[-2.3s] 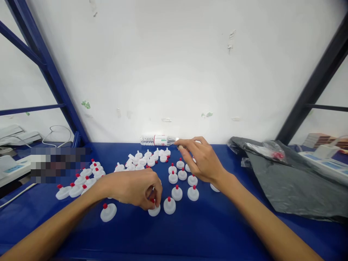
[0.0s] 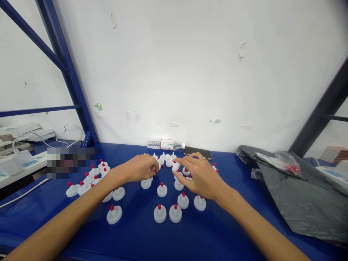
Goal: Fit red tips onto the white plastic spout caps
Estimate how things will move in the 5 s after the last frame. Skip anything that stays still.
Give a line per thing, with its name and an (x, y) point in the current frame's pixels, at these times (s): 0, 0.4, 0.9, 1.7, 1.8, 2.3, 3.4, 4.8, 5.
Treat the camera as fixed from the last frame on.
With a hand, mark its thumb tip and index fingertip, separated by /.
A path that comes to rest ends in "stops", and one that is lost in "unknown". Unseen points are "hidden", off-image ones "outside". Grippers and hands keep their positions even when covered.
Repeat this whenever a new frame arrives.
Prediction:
white spout cap: (176, 167) (175, 168) (175, 168) (174, 167) (174, 166) (171, 163) (157, 168) (175, 168) (175, 168)
left hand: (153, 173)/(157, 176) (154, 176)/(154, 178) (161, 166)/(161, 167) (171, 158)/(171, 160) (171, 158)/(171, 159) (169, 161)/(170, 162) (161, 163)/(158, 168) (153, 170)/(154, 173) (152, 171)/(154, 173)
right hand: (175, 172)/(173, 161) (175, 173)/(172, 163) (175, 174)/(172, 163) (174, 172)/(172, 159) (174, 171)/(171, 158) (174, 170)/(173, 152) (174, 170)/(172, 160) (174, 171)/(173, 162) (174, 171)/(173, 163)

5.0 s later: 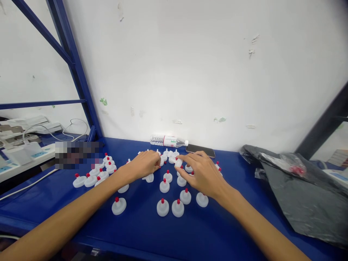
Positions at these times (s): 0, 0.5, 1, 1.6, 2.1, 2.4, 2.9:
white spout cap: (178, 164) (179, 164) (180, 164) (184, 158) stops
small red tip: hidden hidden hidden (170, 203) (172, 206) (161, 212) (141, 225)
left hand: (156, 166)/(157, 168) (161, 163)/(160, 164) (167, 159)/(170, 158) (170, 166)/(171, 170) (176, 207)/(176, 208) (175, 200)/(175, 203) (176, 158)/(172, 163)

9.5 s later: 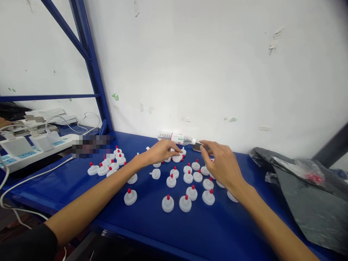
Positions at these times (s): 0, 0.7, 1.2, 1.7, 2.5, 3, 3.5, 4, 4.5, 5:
white spout cap: (177, 157) (167, 158) (167, 158) (188, 159) (191, 158) (191, 157) (190, 157) (189, 158) (190, 156) (165, 154)
left hand: (181, 155)/(184, 154) (171, 153)/(170, 153) (165, 155)/(168, 157) (187, 156)/(185, 157) (163, 162)/(163, 162) (163, 160)/(164, 162) (179, 148)/(180, 152) (188, 154)/(188, 154) (189, 151)/(187, 151) (168, 150)/(169, 152)
right hand: (202, 149)/(199, 143) (203, 150)/(198, 149) (200, 153)/(195, 151) (187, 161)/(187, 153) (190, 159)/(191, 153) (190, 159)/(190, 154) (190, 159)/(190, 154) (188, 161)/(189, 155) (189, 158)/(190, 150) (197, 152)/(192, 147)

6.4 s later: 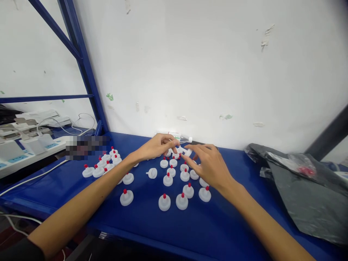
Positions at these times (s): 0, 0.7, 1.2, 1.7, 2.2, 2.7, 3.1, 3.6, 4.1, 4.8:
white spout cap: (188, 153) (217, 145) (218, 141) (217, 143) (213, 142) (204, 144) (198, 147) (188, 149) (186, 146) hidden
left hand: (179, 145)/(179, 149) (162, 158)/(166, 161) (162, 158)/(166, 159) (165, 156)/(167, 158) (166, 159)/(167, 163) (163, 157)/(167, 159) (171, 148)/(173, 149) (183, 149)/(184, 150) (184, 144)/(183, 146) (164, 145)/(165, 149)
right hand: (185, 155)/(186, 147) (217, 145)/(215, 150) (216, 141)/(215, 143) (214, 142)/(213, 143) (210, 142)/(209, 142) (203, 147)/(201, 142) (196, 152)/(195, 141) (186, 155)/(185, 142) (186, 153)/(187, 140) (191, 151)/(187, 142)

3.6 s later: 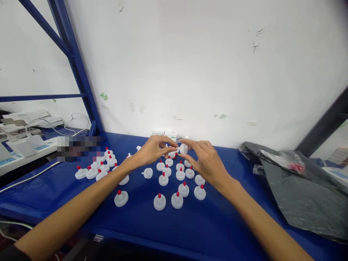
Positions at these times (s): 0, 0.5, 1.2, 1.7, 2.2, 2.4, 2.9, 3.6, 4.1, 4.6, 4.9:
white spout cap: (148, 173) (148, 173) (148, 173) (148, 173) (148, 173) (148, 173) (146, 175) (169, 147) (182, 149) (192, 144) (194, 143)
left hand: (178, 149)/(179, 150) (179, 144)/(179, 146) (159, 145)/(161, 149) (160, 158)/(160, 161) (164, 149)/(164, 153) (164, 150)/(164, 153) (152, 180)/(149, 175) (175, 150)/(173, 148) (177, 150)/(185, 146) (176, 148)/(181, 150) (175, 155)/(177, 157)
right hand: (181, 155)/(180, 141) (181, 152)/(182, 139) (186, 150)/(183, 141) (188, 149)/(182, 144) (186, 152)/(179, 148) (180, 160)/(175, 156) (183, 155)/(178, 159) (178, 158)/(175, 147) (183, 153)/(181, 144) (195, 145)/(191, 142) (199, 143)/(194, 141)

